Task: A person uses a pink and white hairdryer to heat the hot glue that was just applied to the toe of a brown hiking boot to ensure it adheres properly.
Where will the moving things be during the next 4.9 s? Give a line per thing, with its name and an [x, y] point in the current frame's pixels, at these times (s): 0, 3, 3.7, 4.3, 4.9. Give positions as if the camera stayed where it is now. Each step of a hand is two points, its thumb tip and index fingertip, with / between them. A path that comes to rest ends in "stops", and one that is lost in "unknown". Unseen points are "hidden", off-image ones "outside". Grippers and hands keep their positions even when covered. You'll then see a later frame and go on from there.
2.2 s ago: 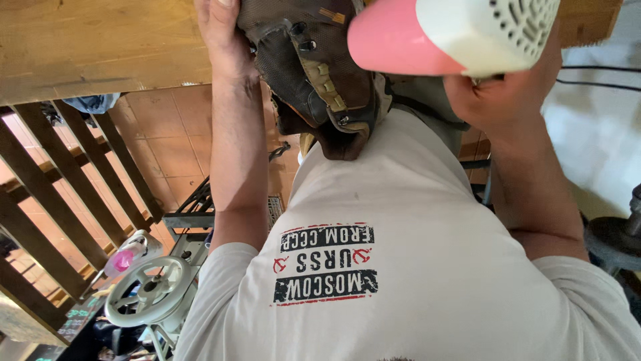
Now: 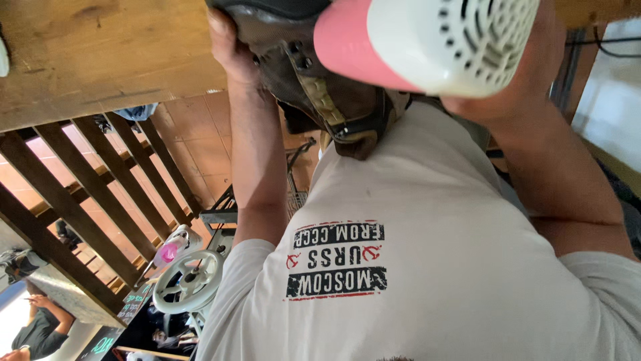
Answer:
brown hiking boot: [319, 75] [342, 62] [345, 59] [342, 74] [336, 83]
pink and white hairdryer: [426, 42] [413, 21] stops
left hand: [216, 21]/outside [235, 27]/[241, 16] [253, 84]/[257, 54] [315, 116]/[319, 100] [332, 134]/[331, 71]
right hand: [441, 59]/[480, 16] [386, 65]/[357, 40] [414, 34]/[384, 22] [404, 54]/[378, 32] [379, 80]/[361, 55]

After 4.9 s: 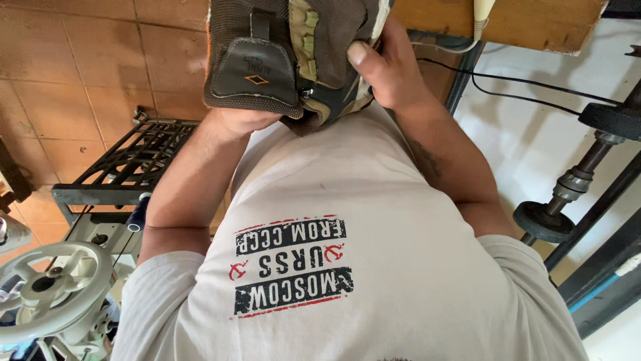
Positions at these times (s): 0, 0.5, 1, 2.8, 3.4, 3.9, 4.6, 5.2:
brown hiking boot: [306, 48] [310, 43] [307, 41] [313, 38] [318, 30] [327, 24] [348, 6] [342, 10]
left hand: [295, 110]/[302, 31] [309, 133]/[327, 90] [311, 117]/[321, 89] [319, 125]/[330, 99] [310, 124]/[341, 72] [319, 134]/[343, 36] [319, 140]/[338, 3] [295, 129]/[353, 9]
right hand: [356, 55]/[334, 21] [377, 30]/outside [378, 18]/outside [386, 19]/outside outside outside outside outside

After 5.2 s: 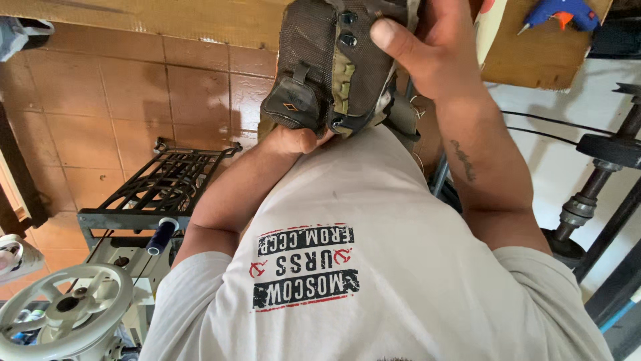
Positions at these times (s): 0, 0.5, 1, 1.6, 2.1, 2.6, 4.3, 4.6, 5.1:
brown hiking boot: [343, 52] [344, 56] [340, 57] [337, 67] [329, 73] [332, 71] [369, 54] [414, 61] [388, 58]
left hand: [304, 147]/[352, 51] [258, 116]/[348, 50] [254, 100]/[350, 48] [247, 94]/[332, 50] [257, 110]/[339, 56] [259, 102]/[350, 54] [394, 198]/[396, 121] [322, 164]/[340, 142] [319, 30]/[352, 16]
right hand: [380, 26]/outside [396, 29]/outside [383, 42]/outside [382, 58]/[373, 22] [368, 62]/[371, 41] [372, 59]/[374, 33] [405, 52]/[357, 46] [422, 60]/[347, 74] [330, 20]/[360, 63]

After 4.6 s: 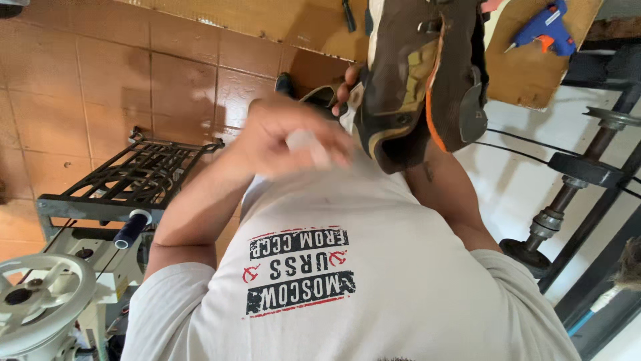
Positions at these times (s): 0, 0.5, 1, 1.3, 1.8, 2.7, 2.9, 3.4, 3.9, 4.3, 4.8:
brown hiking boot: [421, 70] [395, 64] [390, 52] [390, 57] [383, 52] [382, 63] [383, 60] [387, 65] stops
pink and white hairdryer: [495, 12] [495, 12] [495, 12] outside outside [576, 19] [596, 21] [587, 29] [583, 36] [582, 37] [583, 31]
left hand: [332, 164]/[350, 142] [335, 28]/[364, 18] [341, 18]/outside [340, 11]/outside [334, 14]/outside [341, 12]/outside [338, 11]/outside [354, 15]/outside [356, 14]/outside [358, 13]/[378, 2] [357, 13]/[382, 11]
right hand: [428, 69]/[354, 76] [341, 20]/[363, 67] [446, 50]/[430, 39] [458, 24]/[493, 29] [503, 31]/[516, 33] [508, 78]/[590, 25] [515, 78]/[576, 40] [500, 71]/[577, 47] [498, 74]/[563, 55] [499, 69]/[562, 54] [496, 68]/[562, 50]

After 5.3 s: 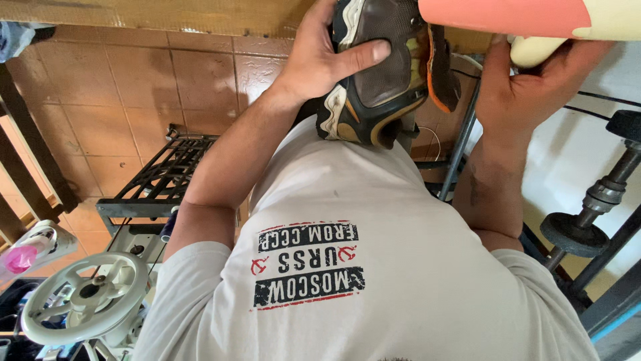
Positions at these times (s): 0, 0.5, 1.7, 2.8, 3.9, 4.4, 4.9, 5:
brown hiking boot: [383, 55] [382, 54] [387, 54] [389, 56] [387, 56] [370, 47] [363, 42] [363, 37]
pink and white hairdryer: [541, 17] [543, 11] [550, 23] [545, 29] [550, 36] [536, 26] [523, 16] [521, 14]
left hand: [384, 53]/[375, 8] [384, 52]/[376, 3] [361, 86]/outside [370, 82]/outside [365, 80]/outside [347, 71]/outside [337, 57]/outside [335, 51]/outside
right hand: [505, 39]/[594, 9] [507, 27]/outside [515, 33]/[604, 7] [512, 36]/[597, 13] [521, 35]/[590, 7] unknown

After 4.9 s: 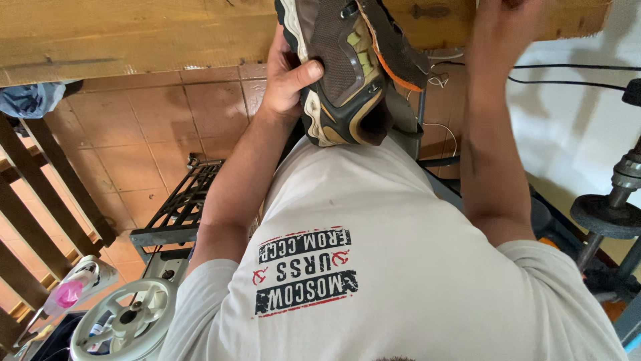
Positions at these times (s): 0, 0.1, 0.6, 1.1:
brown hiking boot: [343, 55] [342, 51] [369, 60] [347, 57]
left hand: [320, 72]/[310, 18] [317, 67]/[306, 19] [337, 70]/[323, 2] [321, 40]/outside

